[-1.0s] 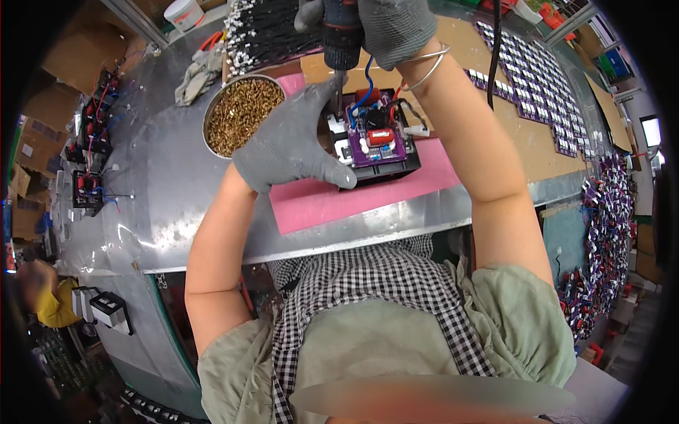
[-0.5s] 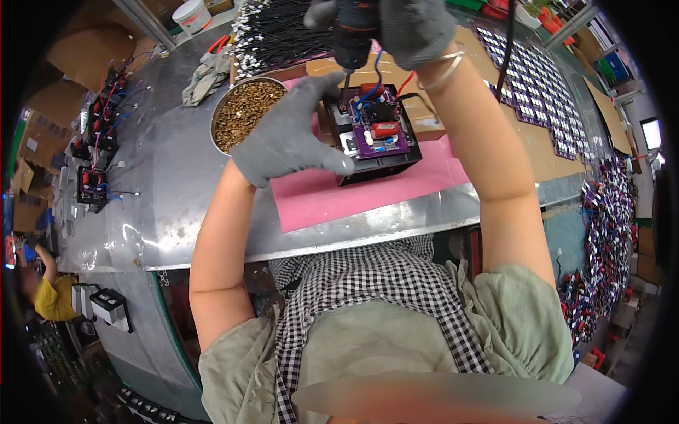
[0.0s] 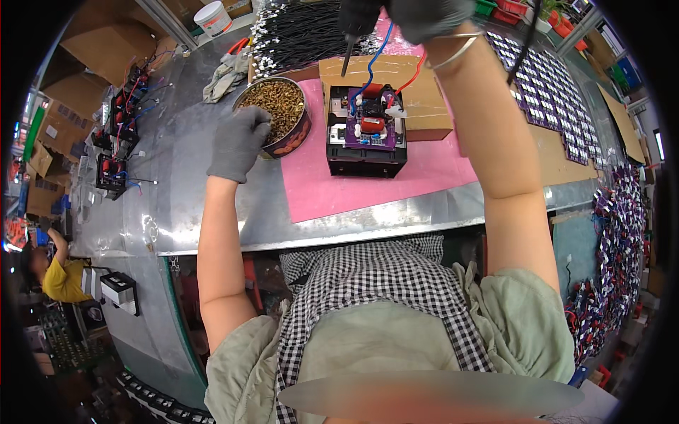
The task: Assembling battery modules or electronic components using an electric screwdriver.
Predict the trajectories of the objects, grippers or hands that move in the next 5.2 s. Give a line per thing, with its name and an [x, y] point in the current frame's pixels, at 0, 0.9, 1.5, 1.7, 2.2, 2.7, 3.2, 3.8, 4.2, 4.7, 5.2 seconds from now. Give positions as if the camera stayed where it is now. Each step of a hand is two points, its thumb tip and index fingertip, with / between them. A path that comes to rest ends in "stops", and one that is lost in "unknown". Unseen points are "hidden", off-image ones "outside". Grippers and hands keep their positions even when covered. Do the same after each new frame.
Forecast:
black and orange electric screwdriver: [362, 11] [406, 43] [457, 57] [465, 55] [442, 62] [468, 45] [459, 43] [422, 40] [495, 41] [566, 45] [574, 69]
black module with purple circuit board: [366, 131] [366, 131] [366, 131] [372, 134] [377, 136] [386, 136] stops
small brass screw: hidden [311, 145] [372, 136] [404, 133] [405, 140] [415, 134] stops
small brass screw: hidden hidden hidden hidden hidden hidden hidden [320, 149] [358, 144] [428, 140] [427, 155]
left hand: [268, 124]/[268, 116] [310, 156]/[283, 103] [366, 182]/[318, 78] [363, 186]/[341, 80] [369, 175]/[352, 93] [277, 118]/[274, 94] [287, 117]/[280, 94] [319, 149]/[311, 113] [319, 125]/[309, 79] [339, 49]/[334, 44] outside

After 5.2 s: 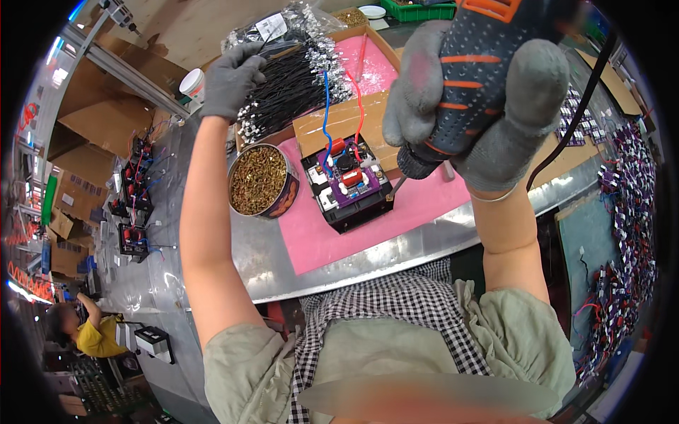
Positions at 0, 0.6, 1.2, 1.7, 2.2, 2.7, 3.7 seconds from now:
black and orange electric screwdriver: [472, 79] [334, 114] [325, 112] [289, 135] [291, 96] [280, 111] [372, 73]
small brass screw: [389, 197] [333, 196] stops
thin black wire with metal terminal: [274, 49] [306, 172] [320, 189] [319, 164] [319, 140] stops
left hand: [257, 60]/[261, 54] [285, 174]/[292, 159] [323, 213]/[318, 177] [347, 220]/[337, 189] [362, 218]/[305, 145] [363, 216]/[307, 145] [351, 219]/[303, 150]
right hand: [585, 73]/[421, 96] [288, 52]/[301, 31] [273, 68]/[287, 57] [213, 99]/[233, 76] [237, 29]/[262, 33] [246, 84]/[249, 70] outside/[350, 3]

